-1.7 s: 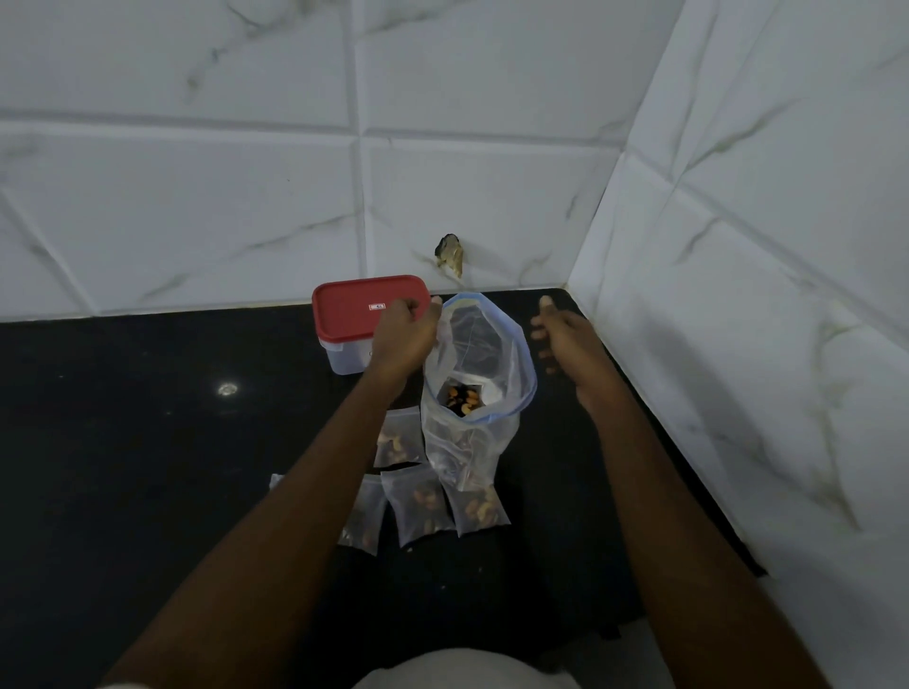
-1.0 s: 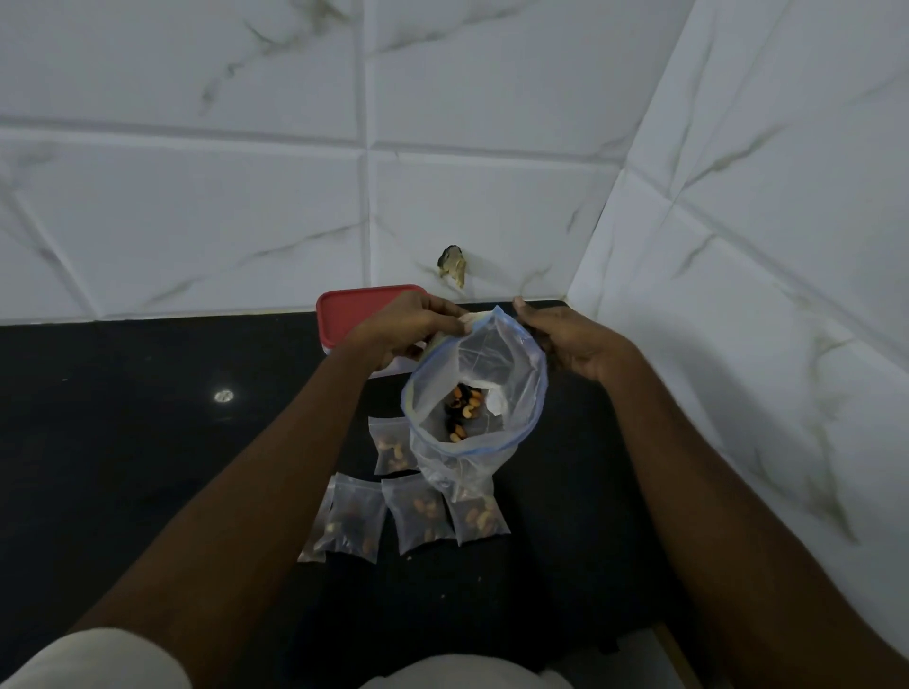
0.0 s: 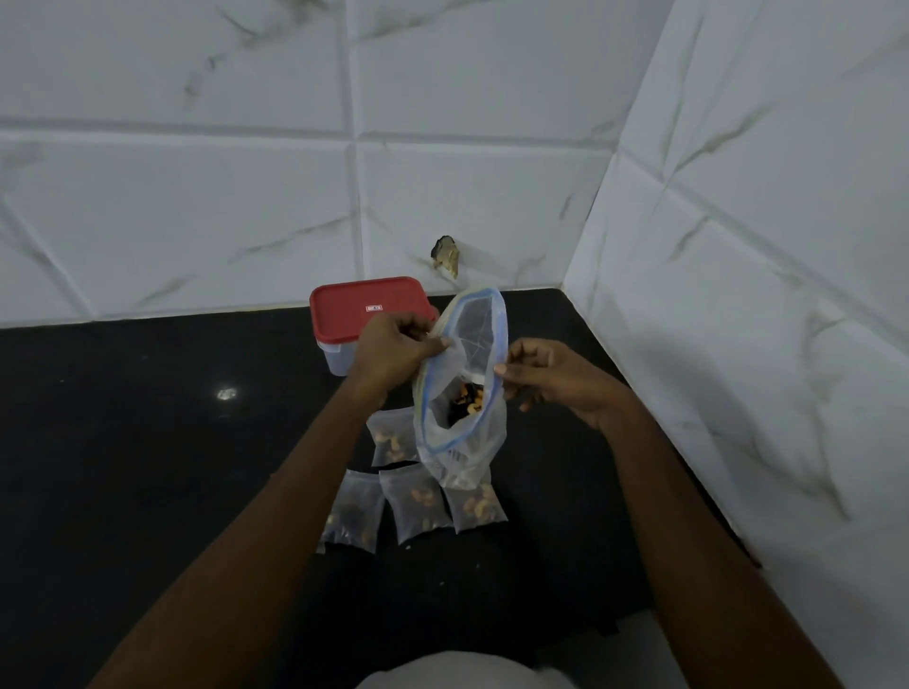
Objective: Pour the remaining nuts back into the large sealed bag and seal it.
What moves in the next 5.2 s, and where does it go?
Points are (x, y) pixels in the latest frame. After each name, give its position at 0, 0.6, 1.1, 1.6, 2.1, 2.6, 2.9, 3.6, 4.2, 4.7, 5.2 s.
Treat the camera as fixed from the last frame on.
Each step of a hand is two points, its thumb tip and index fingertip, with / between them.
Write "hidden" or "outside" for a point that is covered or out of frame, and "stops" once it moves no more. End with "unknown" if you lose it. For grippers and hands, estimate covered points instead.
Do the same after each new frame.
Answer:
large clear zip bag with blue seal: (463, 391) (467, 389) (476, 384) (480, 384) (484, 383) (485, 386) (482, 386) (482, 390) (481, 387) (483, 384) (476, 376)
left hand: (444, 338)/(435, 335) (442, 380)/(438, 389) (470, 398)/(456, 368) (472, 387)/(436, 362) (455, 374)/(430, 345) (457, 349)/(428, 330) (460, 339)/(433, 327) (468, 295)/(449, 316) (472, 290)/(464, 317) (458, 290)/(456, 277) (468, 266)/(452, 267)
right hand: (494, 368)/(495, 372) (489, 404)/(491, 392) (502, 376)/(497, 387) (484, 387)/(506, 389) (502, 372)/(519, 369) (521, 360)/(530, 369) (524, 362)/(545, 358) (513, 328)/(522, 323) (496, 284)/(484, 305) (495, 303)/(510, 295) (499, 286)/(515, 283)

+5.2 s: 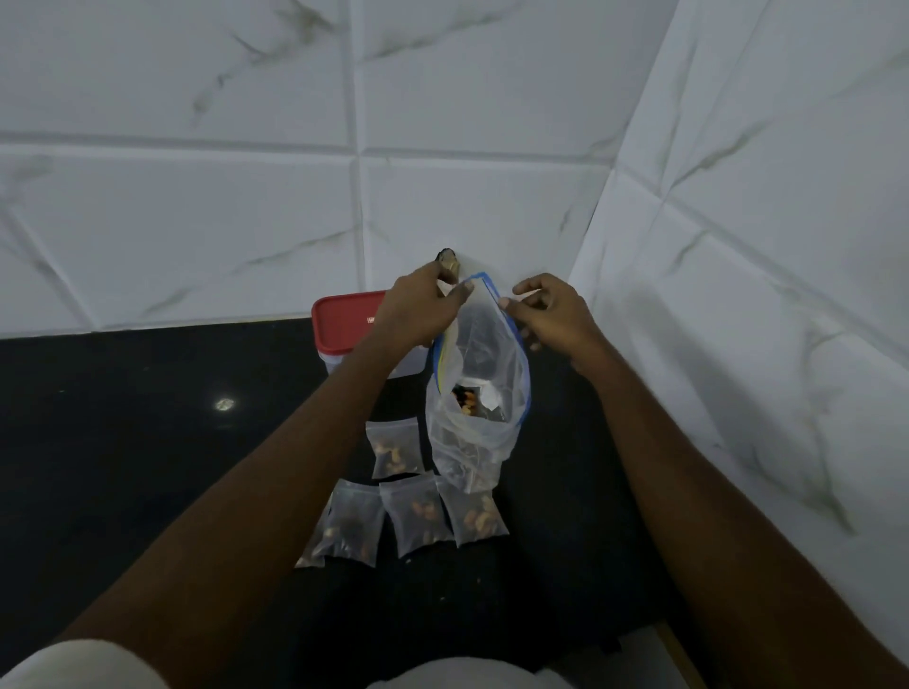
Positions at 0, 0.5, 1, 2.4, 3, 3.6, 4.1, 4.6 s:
left hand: (469, 279)/(454, 279) (450, 333)/(444, 334) (469, 372)/(458, 347) (470, 375)/(450, 355) (447, 334)/(424, 357) (449, 305)/(442, 311) (422, 302)/(426, 281) (431, 282)/(426, 292)
right hand: (500, 299)/(515, 296) (493, 373)/(499, 379) (492, 385)/(497, 387) (523, 382)/(535, 372) (530, 367)/(537, 351) (498, 326)/(516, 334) (518, 325)/(539, 319) (522, 328)/(511, 310)

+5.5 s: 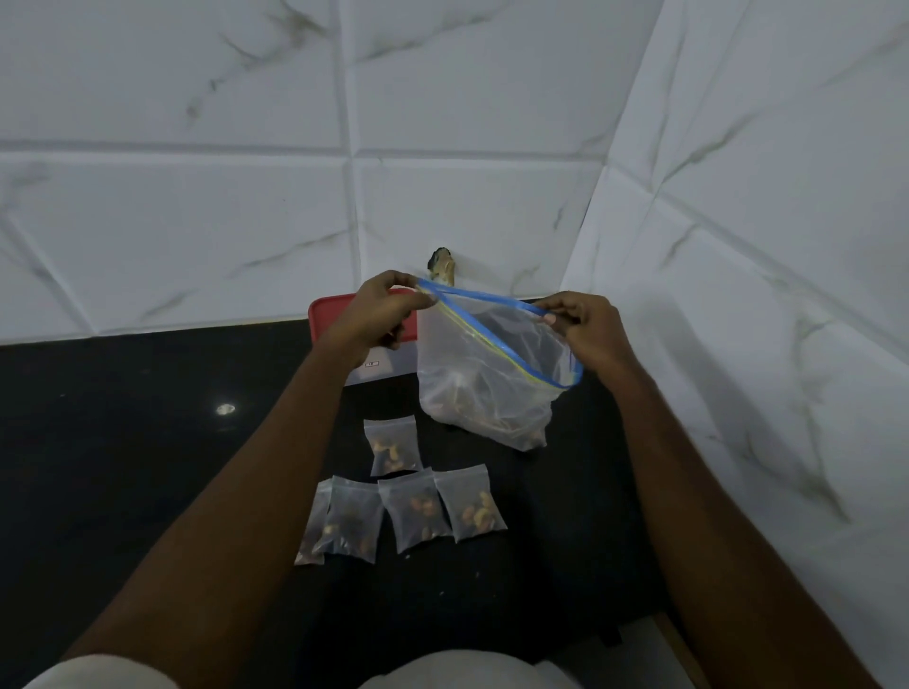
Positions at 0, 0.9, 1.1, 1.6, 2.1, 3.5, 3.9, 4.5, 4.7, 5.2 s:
large clear zip bag with blue seal: (490, 367) (516, 377) (519, 371) (519, 367) (519, 365) (520, 368) (520, 371) (497, 364) stops
left hand: (432, 298)/(424, 294) (472, 341)/(472, 333) (446, 400)/(447, 383) (436, 410)/(439, 401) (432, 409)/(433, 401) (409, 398)/(402, 392) (401, 395)/(406, 395) (437, 340)/(439, 349) (438, 330)/(420, 324) (503, 396)/(473, 341)
right hand: (547, 320)/(536, 309) (484, 301)/(490, 299) (505, 286)/(505, 286) (512, 274)/(513, 275) (512, 272)/(511, 272) (532, 277)/(532, 273) (537, 280)/(540, 275) (505, 325)/(513, 301) (524, 312)/(528, 306) (547, 292)/(544, 286)

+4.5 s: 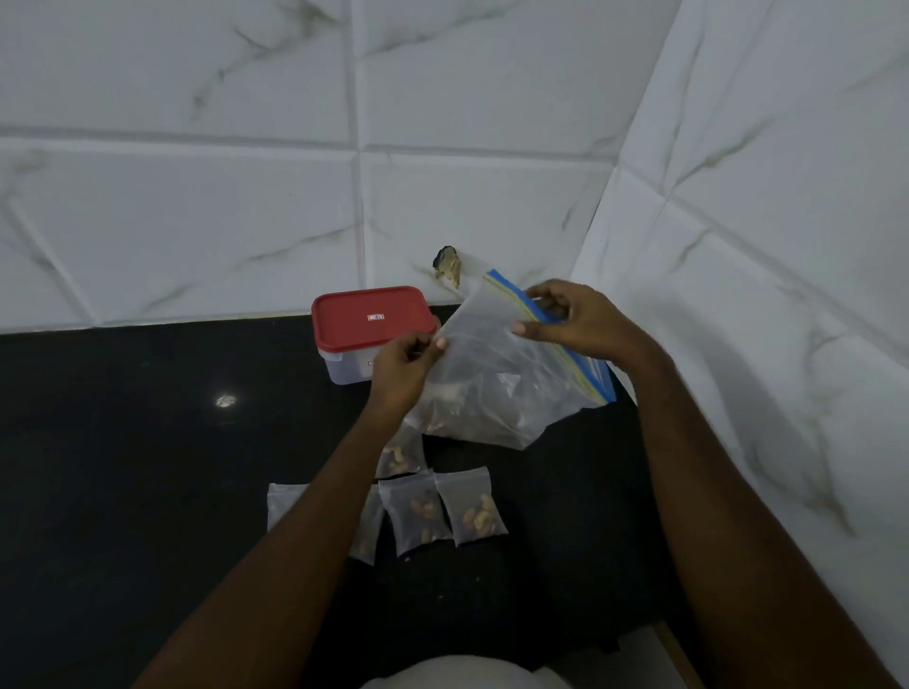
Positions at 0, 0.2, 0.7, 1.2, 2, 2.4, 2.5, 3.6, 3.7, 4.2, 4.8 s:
large clear zip bag with blue seal: (503, 367) (504, 364) (501, 361) (490, 350) (493, 355) (496, 358) (497, 349) (499, 348) (500, 351) (488, 354) (484, 337)
left hand: (443, 341)/(444, 350) (443, 331)/(425, 324) (509, 400)/(480, 343) (469, 323)/(473, 317) (455, 360)/(463, 345) (461, 376)/(454, 345) (455, 393)/(445, 361) (450, 388)/(442, 372) (450, 379)/(448, 375) (457, 331)/(455, 334) (426, 311)/(434, 312)
right hand: (512, 328)/(520, 303) (531, 315)/(536, 309) (555, 295)/(552, 289) (471, 327)/(473, 283) (465, 313)/(461, 271) (468, 310)/(471, 300) (479, 293)/(483, 285) (474, 279)/(480, 276) (473, 282)/(476, 278) (473, 283)/(491, 253) (550, 341)/(560, 319)

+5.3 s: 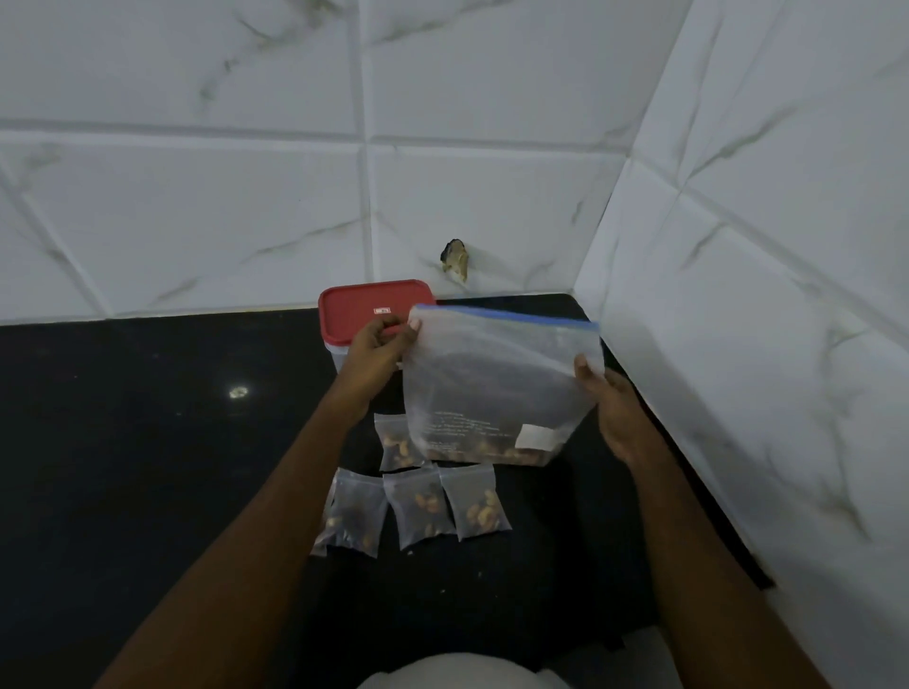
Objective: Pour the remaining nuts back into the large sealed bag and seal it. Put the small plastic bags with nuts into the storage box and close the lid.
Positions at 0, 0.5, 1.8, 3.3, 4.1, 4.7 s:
large clear zip bag with blue seal: (497, 385) (503, 417) (495, 470) (485, 475) (586, 445) (579, 441)
left hand: (418, 324)/(409, 323) (444, 407)/(437, 362) (419, 445)/(422, 449) (454, 469)/(444, 432) (458, 439)/(446, 400) (440, 412)/(429, 379)
right hand: (573, 359)/(562, 361) (563, 426)/(597, 366) (559, 467)/(566, 466) (484, 470)/(481, 441) (579, 430)/(597, 406) (549, 426)/(560, 398)

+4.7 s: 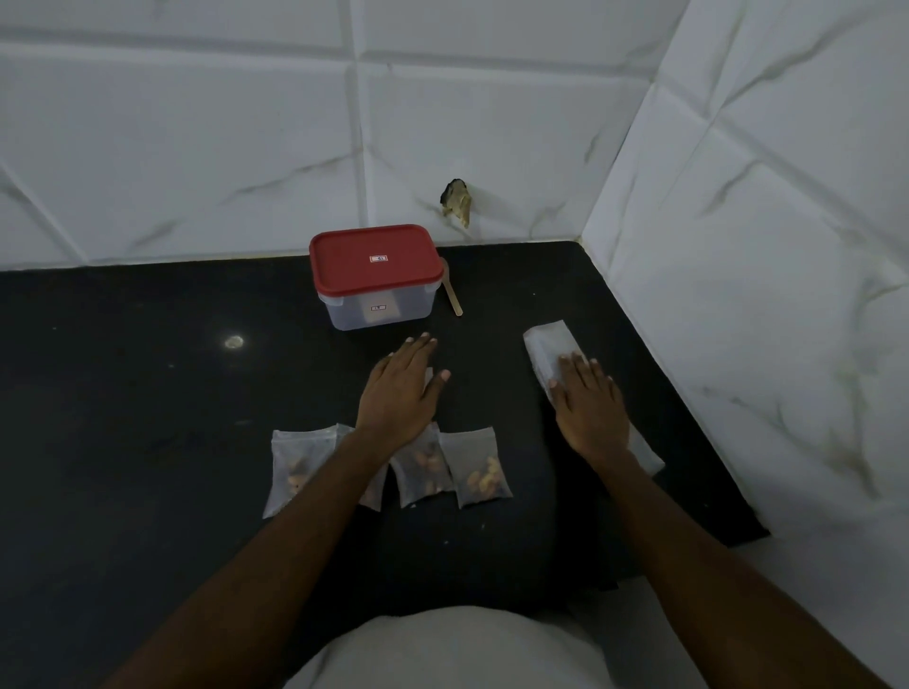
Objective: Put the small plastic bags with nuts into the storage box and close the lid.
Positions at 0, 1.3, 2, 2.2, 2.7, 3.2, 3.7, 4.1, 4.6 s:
large clear zip bag with blue seal: (587, 398) (545, 310) (545, 310) (545, 310) (545, 310) (545, 310) (618, 388) (591, 363) (531, 344)
red plastic box lid: (376, 259) (367, 248) (366, 218) (391, 153) (537, 262) (545, 271) stops
left hand: (443, 368)/(431, 333) (346, 310)/(332, 289) (349, 316)/(340, 297) (351, 317)/(336, 295) (374, 326)/(342, 312) (542, 354)/(512, 332) (559, 354)/(539, 354) (525, 326)/(510, 321) (458, 330)/(446, 322)
right hand: (555, 381)/(566, 353) (326, 295)/(339, 259) (332, 226)/(349, 238) (416, 162)/(419, 170) (579, 278)/(576, 276) (579, 313)/(572, 314) (575, 356)/(579, 371) (540, 347)/(548, 347) (507, 365)/(507, 357)

